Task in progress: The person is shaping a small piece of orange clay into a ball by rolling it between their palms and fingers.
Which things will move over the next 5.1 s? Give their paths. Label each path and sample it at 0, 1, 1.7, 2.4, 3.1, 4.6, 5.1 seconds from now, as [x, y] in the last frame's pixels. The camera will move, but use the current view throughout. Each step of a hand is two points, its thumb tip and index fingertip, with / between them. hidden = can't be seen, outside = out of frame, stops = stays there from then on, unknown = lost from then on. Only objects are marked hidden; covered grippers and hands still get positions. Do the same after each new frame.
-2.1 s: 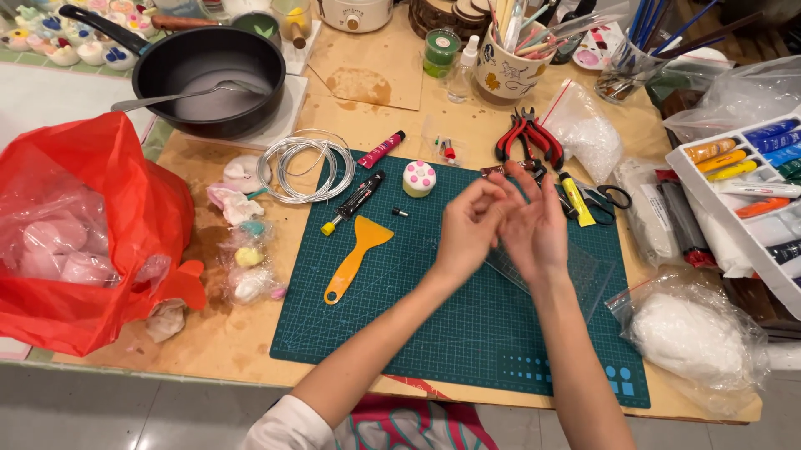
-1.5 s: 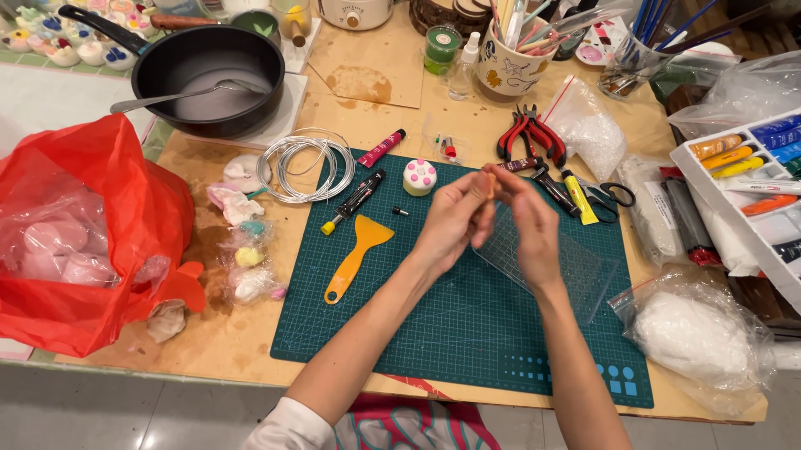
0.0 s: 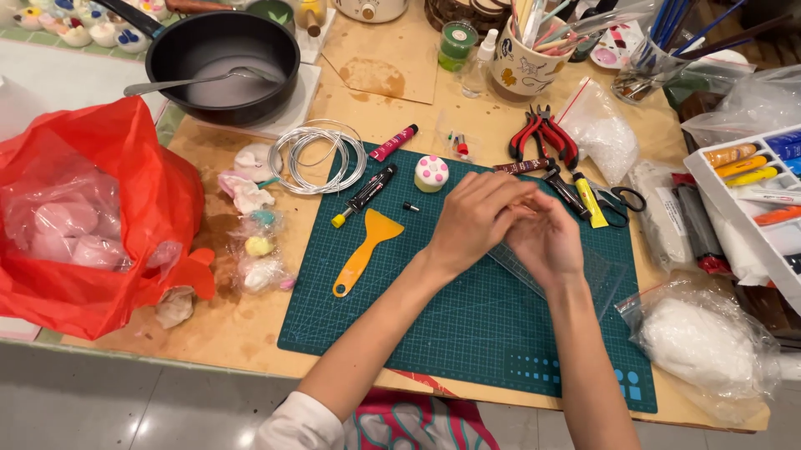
small piece of orange clay: hidden [479, 195] [498, 193] [516, 191] [505, 184] [512, 182] hidden
left hand: [526, 207]/[528, 182] [476, 157]/[487, 178] [530, 214]/[542, 180] [492, 178]/[514, 188] [508, 190]/[501, 182] [513, 192]/[501, 170] [584, 292]/[596, 252]
right hand: [542, 192]/[516, 191] [510, 195]/[520, 155] [555, 182]/[522, 179] [513, 195]/[514, 174] [560, 178]/[487, 199] [554, 188]/[546, 181] [651, 191]/[574, 149]

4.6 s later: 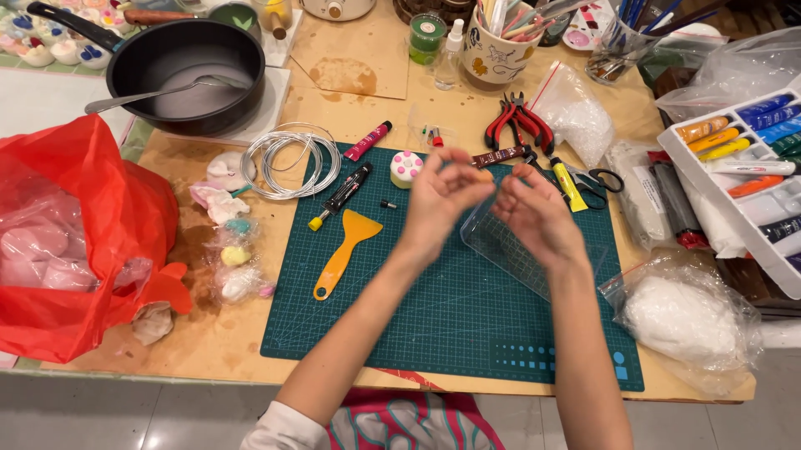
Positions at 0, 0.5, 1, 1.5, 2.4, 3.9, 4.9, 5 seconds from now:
small piece of orange clay: [486, 176] hidden hidden hidden hidden [393, 209] [506, 219] [519, 220]
left hand: [487, 186]/[474, 166] [562, 281]/[571, 240] [568, 289]/[571, 227] [551, 246]/[556, 199] [541, 221]/[529, 210] [395, 214]/[392, 204] [588, 265]/[589, 214] [567, 253]/[572, 209]
right hand: [527, 179]/[519, 173] [622, 176]/[545, 139] [637, 185]/[563, 144] [615, 181]/[537, 135] [612, 170]/[558, 122] [587, 169]/[534, 141] [649, 179]/[559, 133] [659, 184]/[569, 138]

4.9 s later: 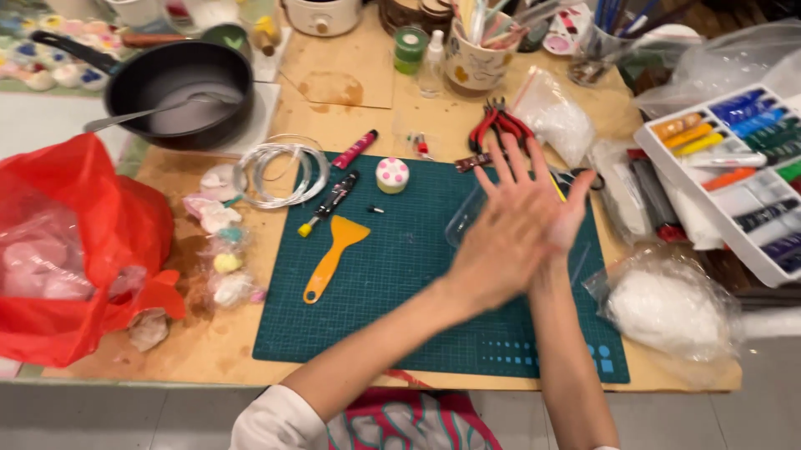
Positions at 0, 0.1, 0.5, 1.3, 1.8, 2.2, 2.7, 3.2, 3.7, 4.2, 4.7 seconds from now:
small piece of orange clay: [478, 219] [491, 220] [543, 222] hidden hidden [513, 227] [514, 231] [516, 234] [502, 248] [457, 197] [482, 186]
left hand: [556, 260]/[554, 211] [536, 249]/[538, 207] [527, 263]/[532, 212] [489, 235]/[492, 212] [522, 303]/[518, 230] [514, 283]/[505, 205] [522, 291]/[523, 215] [506, 279]/[509, 213] [499, 245]/[516, 210] [417, 178]/[452, 189] [447, 184]/[475, 193]
right hand: [609, 175]/[525, 135] [618, 179]/[535, 139] [606, 175]/[534, 137] [525, 175]/[484, 156] [573, 181]/[501, 150] [584, 177]/[503, 148] [596, 180]/[512, 142] [573, 176]/[496, 146] [556, 177]/[484, 149] [443, 207]/[446, 171] [472, 189]/[462, 183]

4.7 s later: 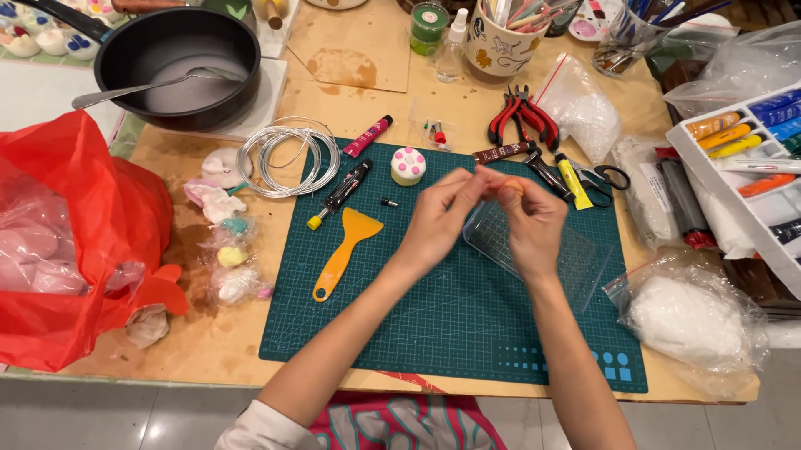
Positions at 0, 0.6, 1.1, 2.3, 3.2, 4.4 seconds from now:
small piece of orange clay: [511, 185] [484, 199] [495, 209] [482, 193] [490, 181] [482, 197]
left hand: [475, 182]/[502, 191] [481, 198]/[475, 190] [494, 216]/[492, 209] [480, 200]/[486, 180] [471, 186]/[482, 177] [471, 203]/[478, 187]
right hand: [501, 188]/[489, 180] [502, 190]/[463, 186] [508, 211]/[466, 200] [499, 187]/[476, 185] [510, 178]/[465, 187] [493, 186]/[458, 179]

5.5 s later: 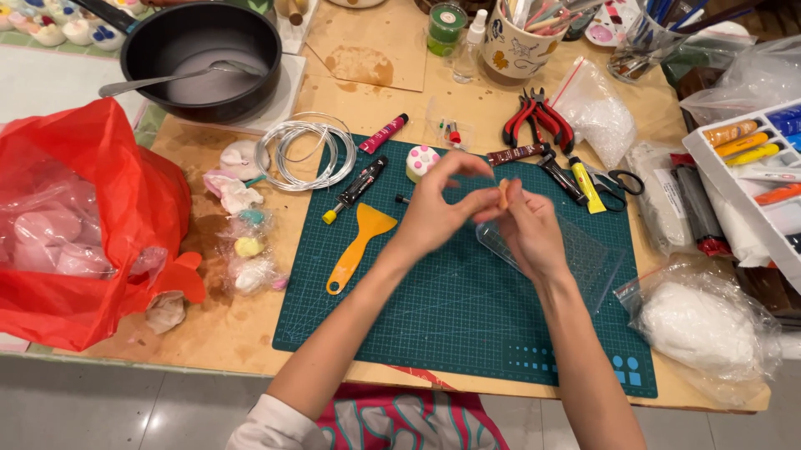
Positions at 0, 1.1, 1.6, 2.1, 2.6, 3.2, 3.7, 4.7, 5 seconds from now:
small piece of orange clay: [503, 195] [503, 182] [498, 192] [508, 184] [504, 186] [500, 189] [526, 206] [515, 200] [516, 218]
left hand: [496, 191]/[489, 177] [497, 217]/[499, 179] [499, 203]/[497, 188] [455, 161]/[497, 184] [482, 204]/[485, 186] [468, 193]/[499, 190] [519, 225]/[516, 178] [498, 204]/[488, 197] [472, 193]/[473, 194]
right hand: [519, 181]/[488, 197] [519, 183]/[481, 188] [514, 189]/[474, 192] [502, 190]/[503, 169] [500, 193]/[470, 201] [499, 193]/[506, 166] [543, 194]/[519, 178] [525, 193]/[500, 207] [522, 212]/[468, 212]

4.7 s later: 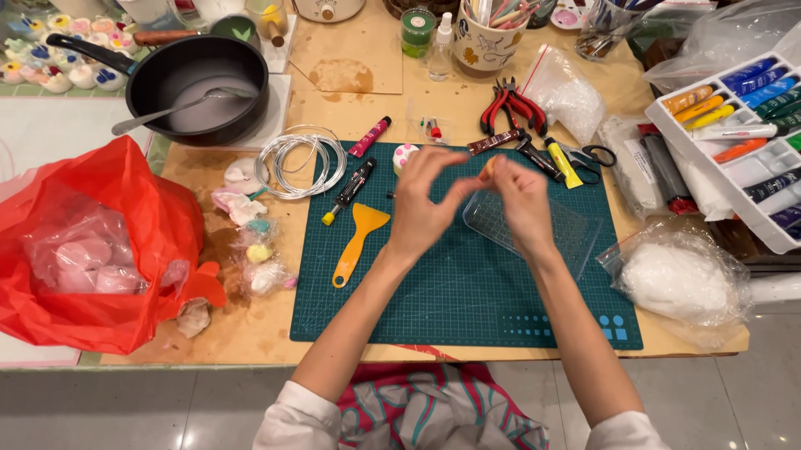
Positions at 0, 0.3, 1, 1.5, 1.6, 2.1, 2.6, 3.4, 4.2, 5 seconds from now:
small piece of orange clay: [491, 169] [493, 184] [460, 183] [491, 187] [490, 186] [485, 182] hidden hidden [487, 187] [480, 176]
left hand: [471, 172]/[462, 167] [451, 167]/[453, 168] [451, 159]/[467, 163] [490, 196]/[493, 174] [486, 189]/[491, 180] [480, 189]/[480, 179] [511, 231]/[519, 201] [498, 204]/[494, 168] [497, 196]/[486, 180] [471, 180]/[486, 164]
right hand: [498, 161]/[479, 177] [497, 178]/[449, 185] [474, 197]/[484, 156] [501, 183]/[474, 190] [501, 189]/[468, 197] [516, 186]/[475, 188] [573, 164]/[486, 159] [557, 155]/[469, 143] [508, 173]/[471, 182] [493, 177]/[468, 180]

